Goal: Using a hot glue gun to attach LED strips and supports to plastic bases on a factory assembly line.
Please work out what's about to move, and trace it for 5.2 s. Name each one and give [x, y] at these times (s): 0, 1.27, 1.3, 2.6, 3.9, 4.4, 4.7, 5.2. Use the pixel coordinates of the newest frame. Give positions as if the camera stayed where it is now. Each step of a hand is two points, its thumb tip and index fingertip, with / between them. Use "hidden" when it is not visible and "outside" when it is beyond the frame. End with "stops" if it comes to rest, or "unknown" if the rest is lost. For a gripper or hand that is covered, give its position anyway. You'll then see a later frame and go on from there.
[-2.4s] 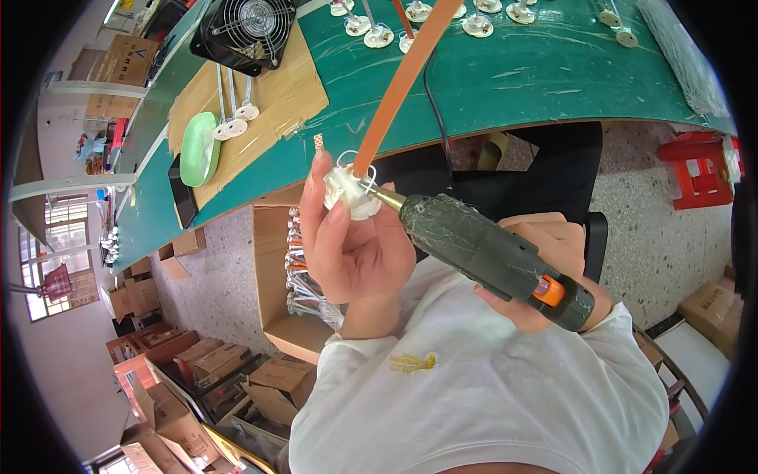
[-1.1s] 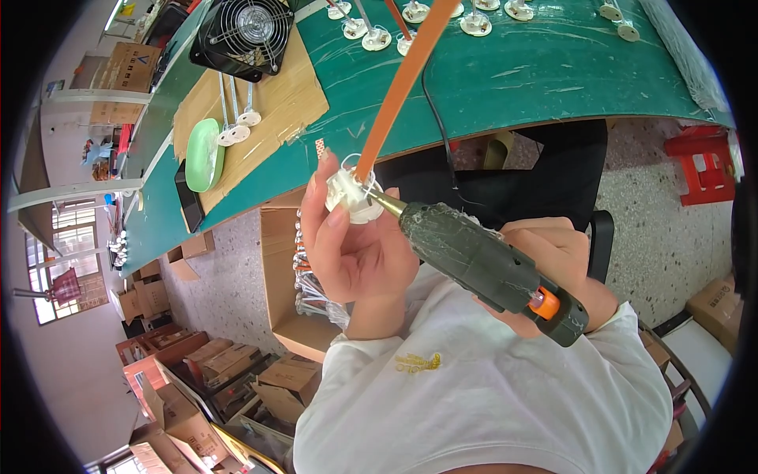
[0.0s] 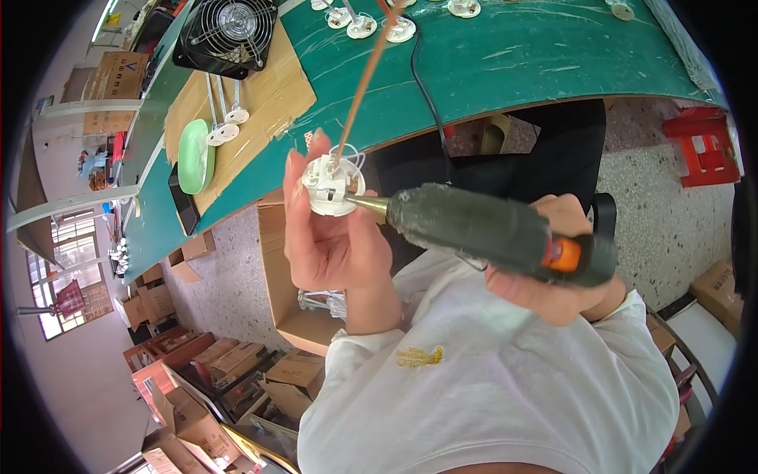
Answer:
dark green hot glue gun: [486, 230] [514, 222] [516, 221] [498, 229] [503, 229] [509, 230] [512, 231] [516, 225]
LED strip with round white base: [362, 89] [334, 105] [337, 104] [360, 103] [357, 99] [369, 101] [374, 101] [377, 100]
left hand: [361, 188]/[288, 175] [318, 223]/[310, 152] [321, 225]/[312, 152] [326, 247]/[323, 157] [290, 237]/[326, 150] [290, 240]/[334, 147] stops
right hand: [491, 289]/[499, 262] [510, 284]/[508, 255] [511, 286]/[507, 255] [497, 288]/[492, 243] [512, 291]/[515, 265] [515, 300]/[508, 254] [518, 291]/[517, 258] [520, 290]/[510, 252]

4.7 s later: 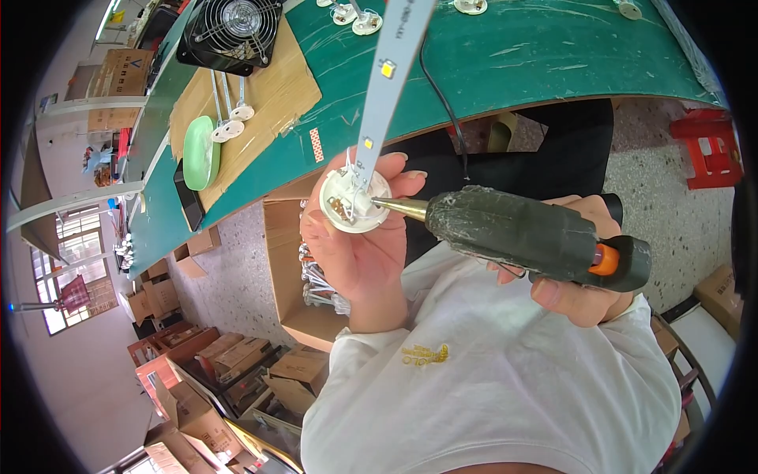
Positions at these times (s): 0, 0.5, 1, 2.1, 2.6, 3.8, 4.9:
dark green hot glue gun: [519, 232] [522, 226] [517, 223] [543, 50] stops
LED strip with round white base: [380, 98] [384, 97] [406, 94] outside hidden outside outside
left hand: [293, 232]/[344, 143] [294, 232]/[344, 144] [314, 224]/[345, 141] [383, 162]/[397, 114] [250, 209]/[254, 192] [269, 180]/[268, 170] [313, 154]/[330, 156]
right hand: [523, 292]/[523, 259] [525, 291]/[516, 253] [529, 283]/[521, 253] [530, 117]/[523, 33] [537, 70]/[532, 75] outside [603, 11]/[584, 9]

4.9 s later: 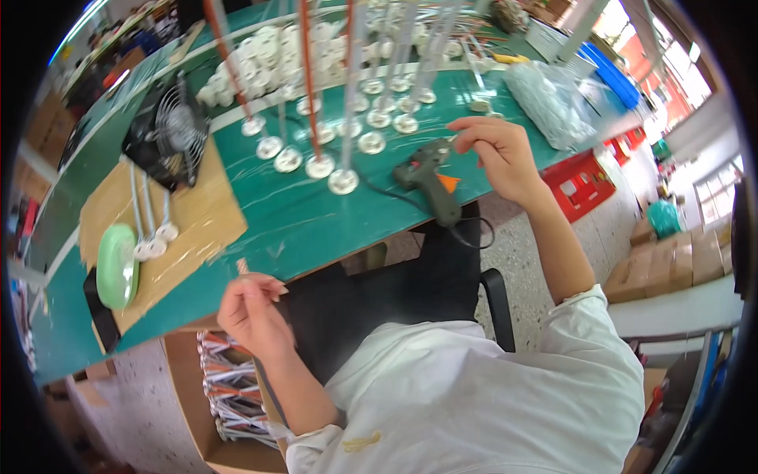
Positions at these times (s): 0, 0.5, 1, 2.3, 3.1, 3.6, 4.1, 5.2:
dark green hot glue gun: [429, 178] [429, 178] [429, 178] [429, 178] [428, 174] [441, 189] [498, 270] [476, 278]
LED strip with round white base: [480, 81] [480, 81] [526, 129] [507, 234] [472, 202] [419, 196] [412, 201] [413, 208]
left hand: [252, 281]/[266, 283] [263, 228]/[284, 231] [318, 234]/[318, 233] [456, 304]/[441, 264] [420, 304]/[387, 257] [372, 318]/[331, 276] [379, 315]/[330, 273] [395, 312]/[347, 284]
right hand: [478, 138]/[464, 140] [498, 91]/[506, 97] [527, 116]/[524, 121] [465, 289]/[461, 282] [454, 210]/[466, 180] [468, 222]/[468, 187] [528, 309]/[487, 265] [486, 304]/[460, 265]

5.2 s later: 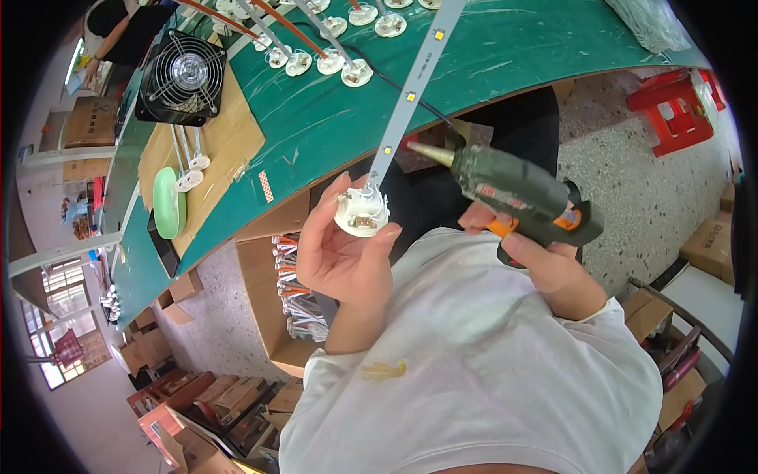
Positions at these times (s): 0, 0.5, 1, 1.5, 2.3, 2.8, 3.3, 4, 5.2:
dark green hot glue gun: [515, 192] [494, 223] [493, 219] [493, 221] [497, 221] [498, 223] [499, 223] [502, 222] [503, 216]
LED strip with round white base: [412, 95] [423, 101] [438, 107] [443, 108] [452, 111] [451, 111] [432, 111] [433, 110] [413, 103]
left hand: [401, 227]/[330, 195] [413, 227]/[340, 198] [415, 225]/[351, 201] unknown
right hand: [519, 233]/[494, 171] [494, 263]/[479, 241] [493, 258]/[481, 239] [494, 259]/[482, 245] [495, 263]/[485, 244] [496, 265]/[487, 246] [494, 265]/[488, 243] [495, 265]/[485, 237] [497, 258]/[481, 227]

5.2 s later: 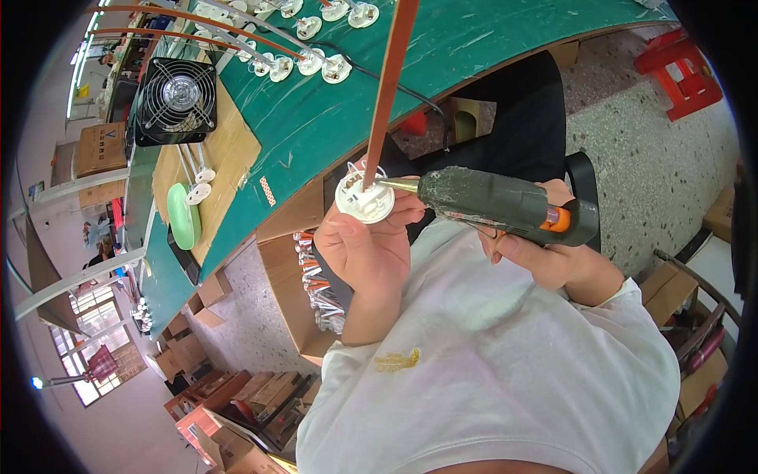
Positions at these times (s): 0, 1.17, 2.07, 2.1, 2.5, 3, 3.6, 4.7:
dark green hot glue gun: [490, 201] [487, 210] [485, 205] [486, 205] [490, 201] [481, 77] [454, 31] [454, 31]
LED strip with round white base: [386, 92] [391, 93] [361, 93] [362, 93] [439, 99] [243, 91] [251, 126] [263, 69]
left hand: [324, 234]/[359, 158] [334, 228]/[360, 162] [300, 224]/[351, 159] [300, 224]/[350, 159] [360, 216]/[347, 156] [269, 220]/[278, 177] [288, 217]/[288, 173] [320, 205]/[274, 191]
right hand: [495, 245]/[476, 214] [492, 255]/[475, 217] [499, 254]/[484, 233] [499, 255]/[484, 233] [505, 246]/[489, 223] [514, 116]/[510, 71] [366, 152]/[328, 109] [399, 148]/[375, 100]

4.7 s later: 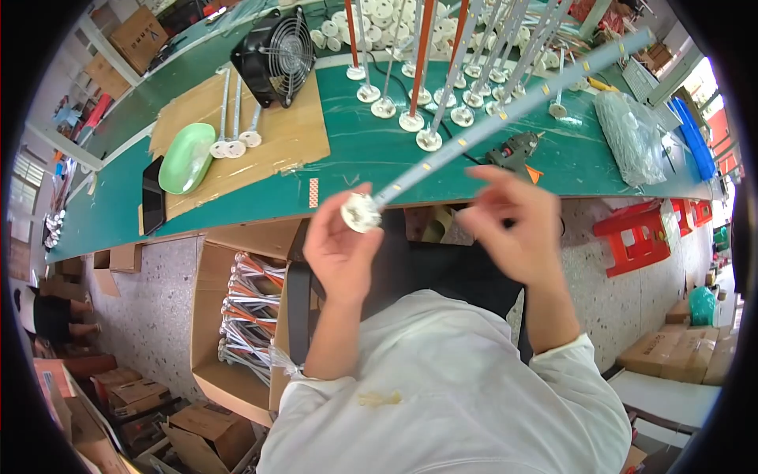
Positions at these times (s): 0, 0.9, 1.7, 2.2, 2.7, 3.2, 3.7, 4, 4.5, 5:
LED strip with round white base: [491, 122] [372, 30] [323, 51] stops
LED strip with round white base: [560, 83] [560, 83] [560, 83] [560, 83] [599, 164] [570, 222] [547, 234] [546, 231] [488, 172] [478, 145]
left hand: [378, 227]/[347, 191] [356, 217]/[323, 191] [330, 219]/[309, 198] [329, 169]/[313, 154] [388, 199]/[374, 181] [491, 282]/[483, 233] [463, 294]/[450, 236] [458, 281]/[444, 227] [403, 256]/[384, 216] [383, 248]/[362, 211]
right hand: [473, 216]/[477, 178] [357, 98]/[371, 95] [451, 214]/[461, 206] [556, 101]/[562, 113] [573, 182]/[573, 184] [513, 247]/[515, 234] [491, 253]/[489, 242] [483, 246]/[481, 239] [519, 212]/[551, 188] [515, 208]/[535, 171]

